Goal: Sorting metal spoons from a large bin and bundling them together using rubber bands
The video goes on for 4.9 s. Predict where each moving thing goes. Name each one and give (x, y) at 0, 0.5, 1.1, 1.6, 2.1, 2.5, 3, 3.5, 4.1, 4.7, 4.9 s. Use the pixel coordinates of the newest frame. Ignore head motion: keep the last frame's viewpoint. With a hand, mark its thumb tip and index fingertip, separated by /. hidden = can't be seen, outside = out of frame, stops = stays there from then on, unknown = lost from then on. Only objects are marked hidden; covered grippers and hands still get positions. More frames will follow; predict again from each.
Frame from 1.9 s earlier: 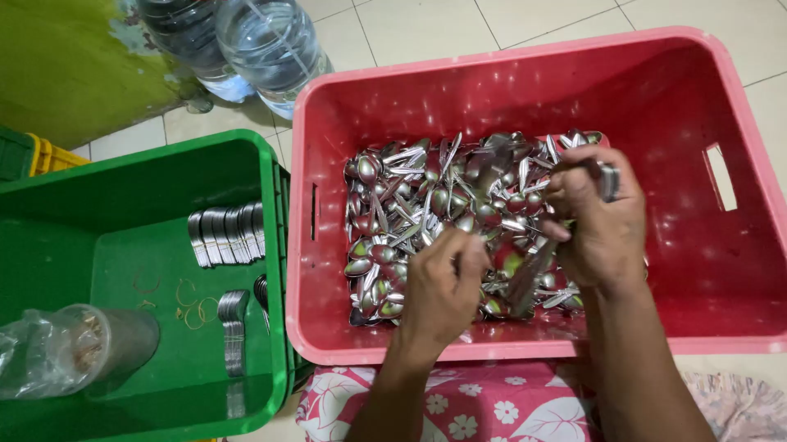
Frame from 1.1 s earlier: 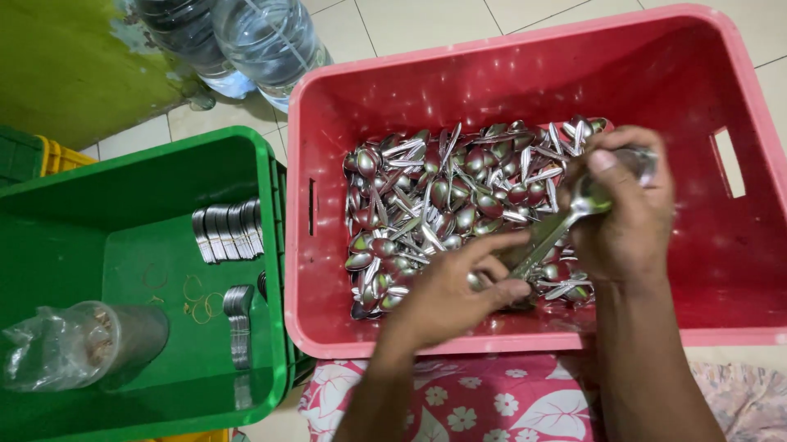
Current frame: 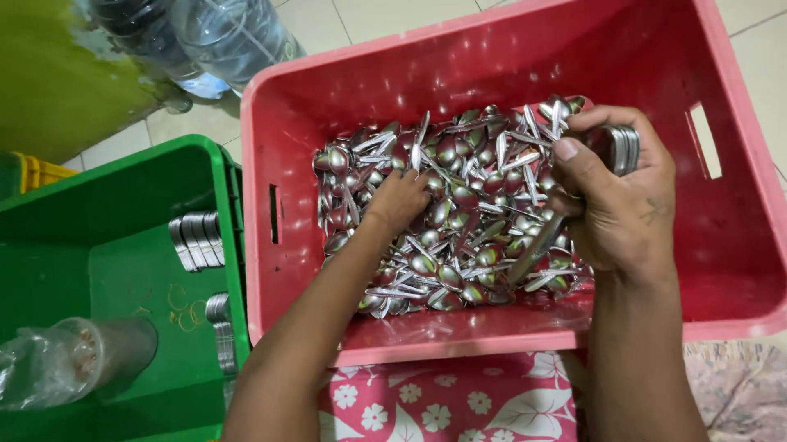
stack of metal spoons: (571, 203) (572, 203) (551, 214) (631, 194) (581, 213) (633, 204) (611, 202) (583, 202) (577, 201) (602, 205) (580, 199)
left hand: (397, 207)/(409, 196) (390, 212)/(432, 197) (524, 203)/(519, 214) (435, 219)/(439, 198) (484, 112)/(550, 164) (448, 205)/(479, 185) (448, 214)/(459, 205) (466, 98)/(534, 180) (508, 154)/(506, 154) (408, 201)/(412, 202) (476, 158)/(482, 148)
right hand: (564, 148)/(579, 125) (556, 154)/(573, 131) (528, 176)/(545, 157) (660, 124)/(691, 106) (578, 176)/(594, 150) (694, 133)/(684, 119) (625, 144)/(642, 127) (587, 170)/(618, 144) (539, 184)/(578, 144) (608, 152)/(621, 126) (538, 186)/(574, 136)

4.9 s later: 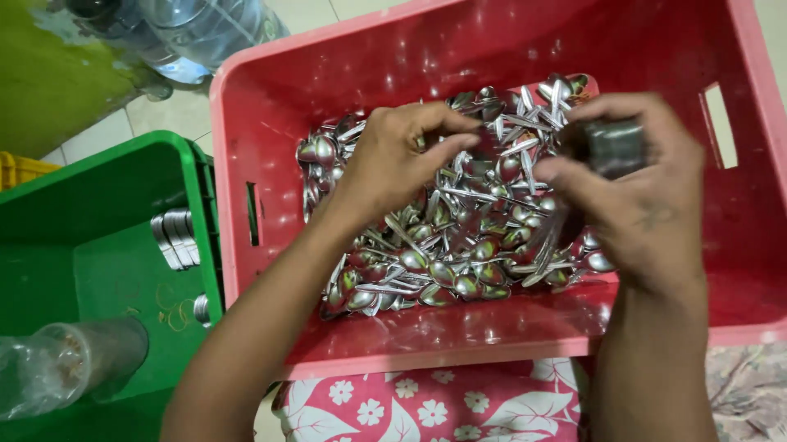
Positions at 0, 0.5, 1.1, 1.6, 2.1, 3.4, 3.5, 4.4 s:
stack of metal spoons: (584, 190) (612, 195) (601, 175) (653, 191) (628, 197) (670, 222) (669, 215) (600, 224)
left hand: (467, 143)/(473, 132) (411, 150)/(380, 149) (497, 166)/(491, 169) (442, 142)/(421, 131) (604, 164)/(624, 44) (439, 137)/(470, 109) (414, 181)/(435, 155) (409, 158)/(430, 146)
right hand: (537, 176)/(577, 116) (617, 150)/(651, 92) (577, 141)/(627, 95) (676, 130)/(725, 100) (642, 172)/(677, 133) (725, 163)/(755, 89) (712, 173)/(752, 95) (622, 193)/(633, 126)

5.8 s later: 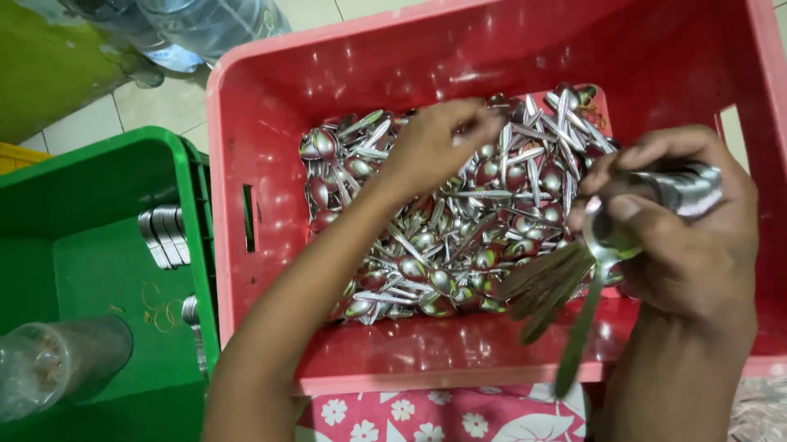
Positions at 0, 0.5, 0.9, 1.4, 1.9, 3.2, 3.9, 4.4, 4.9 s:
stack of metal spoons: (609, 236) (588, 222) (624, 247) (580, 220) (641, 240) hidden hidden (483, 242) (481, 214)
yellow rubber band: (176, 313) (176, 313) (176, 313) (176, 313) (176, 313) (176, 313) (156, 278) (131, 233) hidden
left hand: (497, 123)/(490, 135) (528, 161)/(527, 160) (426, 175)/(433, 152) (543, 209)/(535, 195) (412, 183)/(433, 161) (273, 344)/(279, 302) (178, 285)/(184, 286) (145, 239)/(134, 223) (383, 263)/(403, 259)
right hand: (618, 206)/(638, 161) (556, 223)/(611, 163) (660, 223)/(685, 153) (551, 232)/(591, 157) (715, 192)/(743, 112) unknown

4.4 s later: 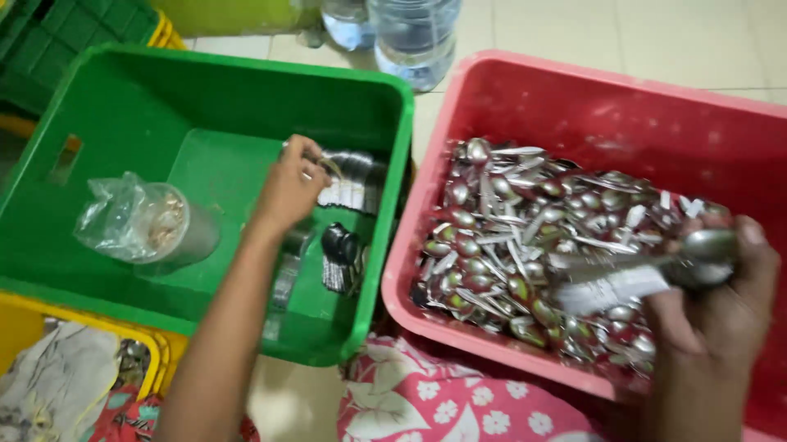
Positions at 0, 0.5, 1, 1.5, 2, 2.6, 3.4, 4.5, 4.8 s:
stack of metal spoons: (652, 270) (666, 247) (572, 236) (530, 241) (493, 262) (513, 322) (494, 296) (483, 277) (496, 288)
left hand: (315, 176)/(313, 160) (535, 264)/(546, 268) (606, 226)/(613, 192) (539, 218)/(560, 225) (509, 231)/(523, 257) (531, 292)/(521, 328) (538, 283)/(521, 303) (508, 269)/(490, 298) (546, 286)/(516, 315)
right hand: (743, 230)/(741, 225) outside/(777, 233) (675, 224)/(660, 228) (567, 257)/(580, 252) (532, 285)/(510, 254) (542, 319)/(527, 284) (486, 369)/(470, 332) (530, 288)/(526, 258) (528, 291)/(513, 281)

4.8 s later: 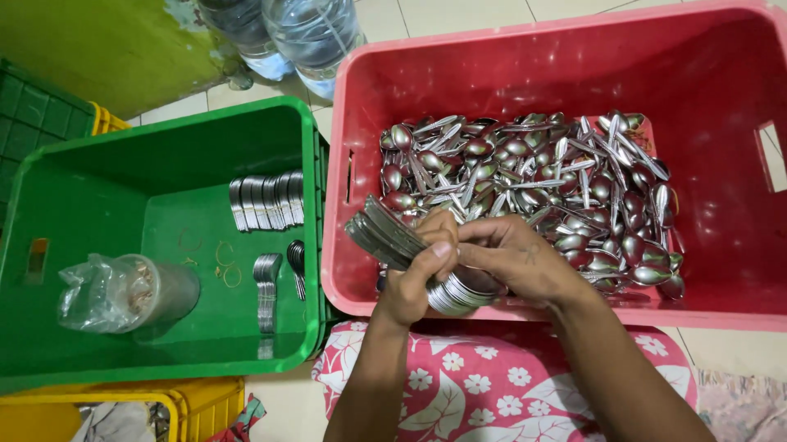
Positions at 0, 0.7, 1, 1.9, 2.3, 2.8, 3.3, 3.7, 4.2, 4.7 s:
stack of metal spoons: (418, 258) (398, 248) (412, 253) (487, 275) (503, 265) (483, 263) (415, 217) (489, 274) (400, 225) (486, 275)
yellow rubber band: hidden (461, 231) (477, 253) (498, 257) (515, 241) (454, 279) (554, 209) (507, 246) (430, 286) (510, 253)
left hand: (447, 245)/(436, 278) (401, 220)/(397, 253) (434, 235)/(435, 248) (496, 311)/(496, 294) (501, 299)/(486, 293) (473, 282)/(484, 288) (400, 207)/(435, 238) (499, 293)/(489, 282) (370, 209)/(412, 231) (492, 288)/(462, 308)
right hand: (454, 255)/(442, 249) (503, 218)/(496, 240) (521, 237)/(500, 209) (487, 263)/(516, 275) (510, 249)/(511, 234) (525, 285)/(495, 286) (699, 188)/(683, 133) (512, 270)/(482, 238) (509, 372)/(507, 404) (509, 283)/(484, 221)

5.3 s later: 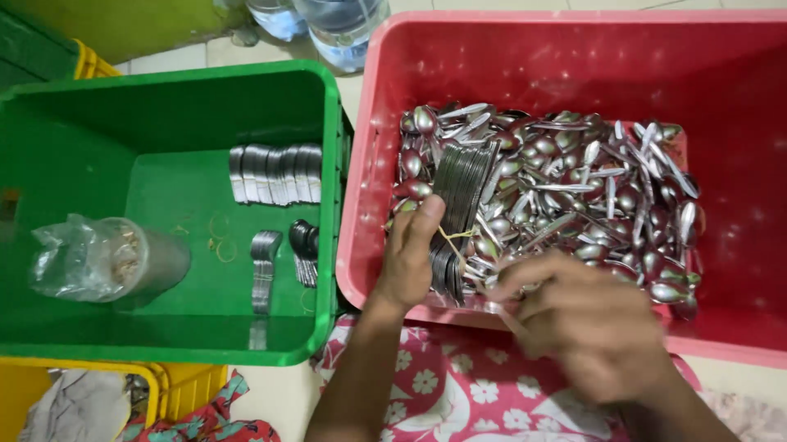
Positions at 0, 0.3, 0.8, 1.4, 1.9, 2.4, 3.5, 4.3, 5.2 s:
stack of metal spoons: (457, 223) (494, 236) (496, 268) (504, 298) (519, 211) (228, 224) (253, 267) (261, 257) (261, 257)
yellow rubber band: (465, 252) (553, 254) (519, 262) (498, 298) (532, 222) hidden (252, 280) (263, 273) (263, 273)
left hand: (427, 212)/(432, 229) (472, 239)/(487, 251) (511, 285)/(478, 298) (489, 330)/(479, 291) (478, 308)/(478, 252) (246, 219)/(255, 225) (249, 246)/(241, 241) (454, 195)/(441, 192) (500, 164)/(489, 158)
right hand: (544, 334)/(531, 355) (585, 230)/(582, 161) (541, 271)/(535, 245) (520, 320)/(499, 292) (538, 254)/(564, 221) (456, 327)/(436, 270) (638, 213)/(640, 174) (609, 152)/(619, 151) (635, 72)/(646, 64)

